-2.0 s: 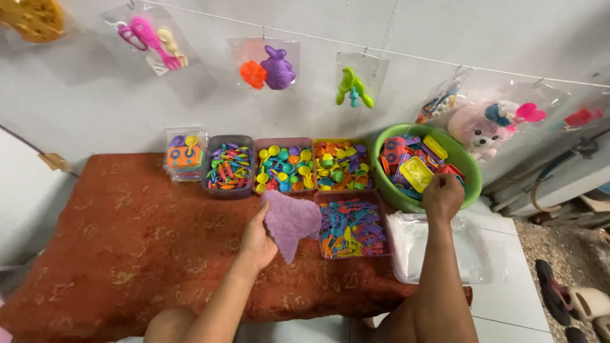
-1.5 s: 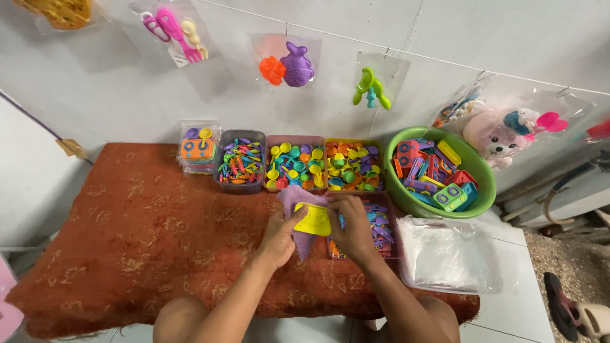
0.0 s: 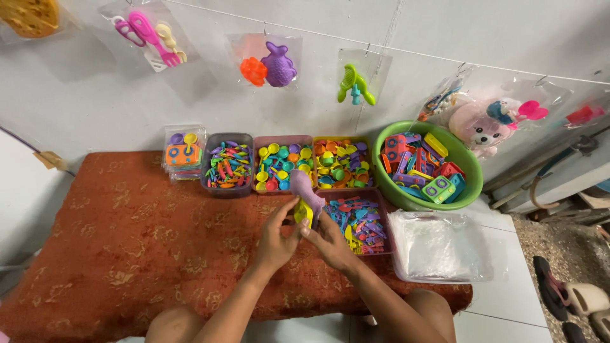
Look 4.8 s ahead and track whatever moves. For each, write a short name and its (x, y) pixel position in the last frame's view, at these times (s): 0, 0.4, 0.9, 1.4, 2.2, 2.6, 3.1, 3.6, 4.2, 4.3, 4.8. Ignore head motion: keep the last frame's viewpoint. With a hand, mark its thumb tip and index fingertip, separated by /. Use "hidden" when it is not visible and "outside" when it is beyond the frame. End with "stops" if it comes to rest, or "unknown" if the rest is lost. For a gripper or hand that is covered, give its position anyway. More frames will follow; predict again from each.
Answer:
yellow toy stove: (303, 213) (301, 216) (298, 209) (292, 209) (290, 201) (295, 211) (310, 221) (300, 208) (293, 209) (301, 208) (295, 214)
purple cloth: (306, 192) (307, 197) (310, 203) (304, 200) (303, 203) (308, 204) (312, 198) (316, 201) (311, 204) stops
left hand: (308, 222)/(299, 199) (313, 230)/(301, 199) (307, 224)/(294, 188) (288, 201)/(297, 204) (297, 208)/(290, 193) (308, 229)/(287, 188) (313, 239)/(311, 198) (306, 225)/(305, 193) (293, 222)/(294, 192) (295, 225)/(304, 198) (290, 208)/(301, 203)
right hand: (300, 228)/(297, 219) (309, 226)/(302, 214) (322, 210)/(318, 235) (307, 224)/(297, 215) (307, 228)/(298, 217) (312, 218)/(308, 236) (320, 210)/(310, 226) (313, 214)/(305, 229) (310, 219)/(306, 238) (315, 216)/(308, 237) (308, 217)/(299, 214)

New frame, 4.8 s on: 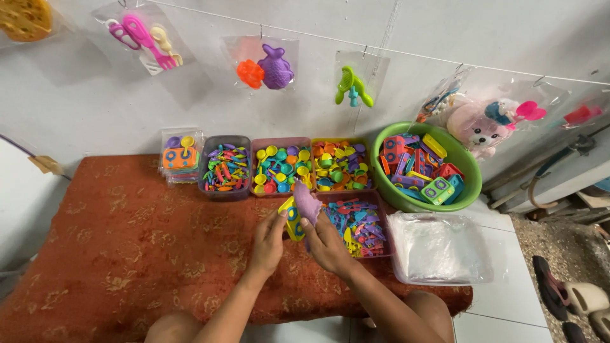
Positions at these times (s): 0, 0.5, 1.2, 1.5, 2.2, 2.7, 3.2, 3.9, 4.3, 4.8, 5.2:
yellow toy stove: (292, 218) (284, 216) (279, 225) (278, 212) (288, 224) (290, 218) (286, 214) (284, 214) (279, 219) (280, 218) (286, 222)
purple cloth: (307, 204) (301, 210) (290, 218) (280, 233) (301, 215) (302, 214) (303, 219) (297, 220) (296, 219) (293, 223) (301, 237)
left hand: (286, 212)/(298, 206) (272, 206)/(286, 213) (270, 208)/(280, 213) (260, 215)/(274, 212) (289, 212)/(296, 197) (283, 205)/(288, 197) (280, 206)/(282, 204) (274, 203)/(280, 207) (267, 203)/(289, 206) (265, 209)/(293, 198) (285, 202)/(294, 192)
right hand: (305, 221)/(296, 217) (297, 229)/(292, 213) (293, 234)/(282, 212) (285, 255)/(277, 238) (304, 230)/(294, 215) (302, 230)/(294, 215) (299, 233)/(292, 217) (297, 230)/(291, 217) (296, 230)/(288, 212) (295, 238)/(286, 216) (302, 224)/(289, 228)

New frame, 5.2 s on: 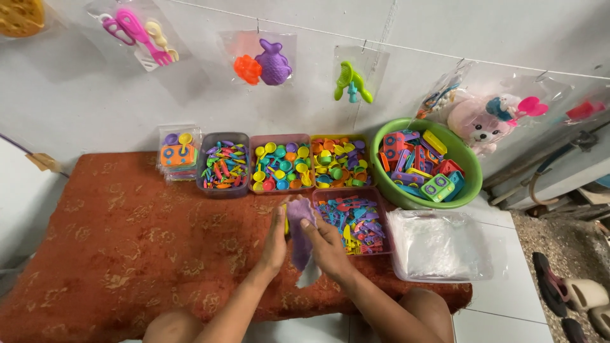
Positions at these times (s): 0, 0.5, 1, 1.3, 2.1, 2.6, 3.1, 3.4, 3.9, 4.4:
yellow toy stove: (286, 220) (293, 220) (263, 209) (268, 209) (272, 211) (283, 219) (276, 215) (281, 215) (282, 214) (289, 218)
purple cloth: (301, 234) (306, 208) (305, 226) (308, 229) (311, 229) (318, 222) (318, 224) (319, 214) (315, 220) (311, 223)
left hand: (285, 200)/(294, 189) (281, 206)/(293, 203) (234, 196)/(263, 188) (241, 196)/(267, 192) (248, 200)/(274, 189) (296, 213)/(286, 195) (282, 203)/(272, 193) (288, 207)/(279, 196) (291, 214)/(283, 199) (297, 218)/(301, 207)
right hand: (302, 222)/(289, 226) (307, 219)/(295, 216) (317, 211)/(313, 226) (327, 203)/(320, 208) (322, 204)/(321, 216) (306, 217)/(321, 215) (309, 219)/(319, 214) (311, 214)/(319, 220) (315, 212)/(317, 219) (307, 220)/(307, 228)

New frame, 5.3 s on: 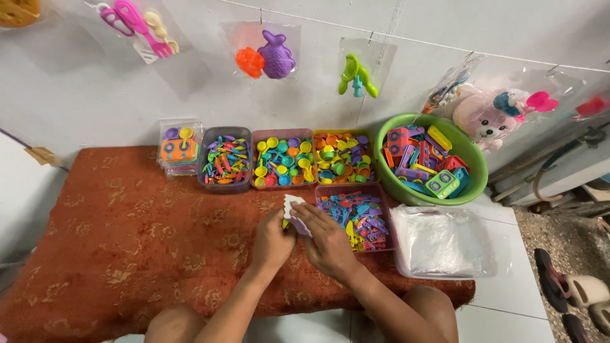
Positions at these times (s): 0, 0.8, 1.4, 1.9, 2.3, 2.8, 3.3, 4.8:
yellow toy stove: (286, 222) (283, 214) (282, 217) (286, 205) (285, 208) (295, 219) stops
purple cloth: (296, 216) (300, 209) (295, 214) (288, 229) (312, 219) (310, 221) (316, 218) (309, 220)
left hand: (295, 221)/(295, 219) (298, 219)/(299, 210) (269, 202)/(291, 213) (266, 202)/(282, 208) (271, 197)/(282, 201) (290, 217)/(293, 201) (297, 220)/(301, 202) (298, 227)/(297, 208)
right hand: (306, 228)/(291, 212) (312, 220)/(299, 197) (307, 228)/(287, 208) (303, 236)/(280, 219) (316, 217)/(302, 219) (310, 220)/(303, 197) (319, 211)/(307, 215) (318, 222)/(302, 197)

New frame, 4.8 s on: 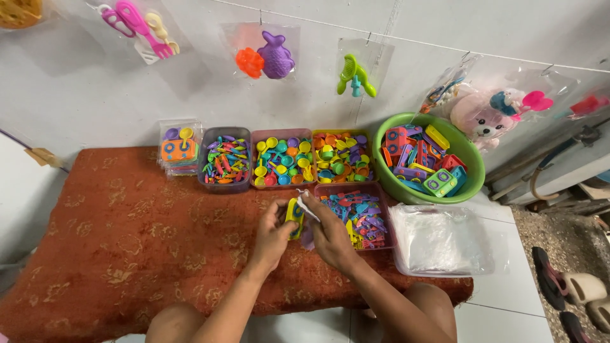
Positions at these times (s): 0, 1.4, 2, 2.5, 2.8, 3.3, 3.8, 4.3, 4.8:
yellow toy stove: (295, 218) (276, 212) (267, 208) (282, 214) (277, 215) (272, 209) (267, 204) (262, 198) (291, 208)
purple cloth: (308, 218) (292, 220) (303, 225) (327, 206) (294, 211) (284, 214) (284, 213) (297, 233) (301, 209)
left hand: (296, 225)/(295, 207) (277, 201)/(268, 202) (258, 195)/(255, 198) (276, 198)/(274, 201) (268, 196)/(271, 200) (270, 208)/(281, 188) (275, 207)/(282, 188) (241, 191)/(246, 184) (292, 207)/(288, 195)
right hand: (316, 221)/(301, 196) (303, 232)/(290, 201) (321, 206)/(316, 212) (348, 191)/(341, 195) (301, 238)/(287, 208) (291, 244)/(280, 209) (297, 240)/(283, 210) (318, 234)/(294, 213) (307, 209)/(293, 211)

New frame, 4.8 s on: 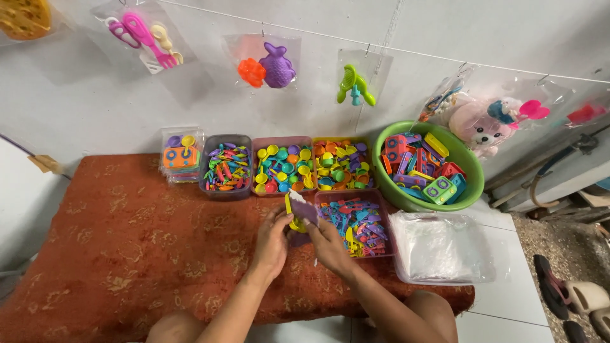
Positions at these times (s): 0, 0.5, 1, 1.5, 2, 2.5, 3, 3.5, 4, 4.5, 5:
yellow toy stove: (293, 214) (296, 216) (304, 211) (294, 207) (294, 192) (295, 194) (295, 195) (291, 195) (297, 200) (305, 201) (300, 200)
purple cloth: (303, 215) (305, 211) (320, 222) (303, 205) (318, 201) (304, 189) (321, 201) (321, 198) (311, 212) (313, 224) (313, 219)
left hand: (294, 214)/(290, 202) (295, 222)/(302, 207) (307, 230)/(307, 211) (292, 205)/(300, 209) (282, 190)/(291, 192) (291, 205)/(301, 194) (286, 197)/(293, 191) (275, 191)/(287, 195) (287, 198)/(295, 196) (292, 203)/(302, 205) (287, 203)/(296, 203)
right hand: (309, 216)/(294, 218) (310, 224)/(297, 200) (324, 212)/(316, 213) (317, 226)/(297, 201) (331, 192)/(316, 176) (309, 209)/(298, 188) (320, 196)/(311, 190) (316, 203)/(312, 195) (309, 212)/(302, 201) (300, 213)/(307, 205) (299, 213)/(300, 212)

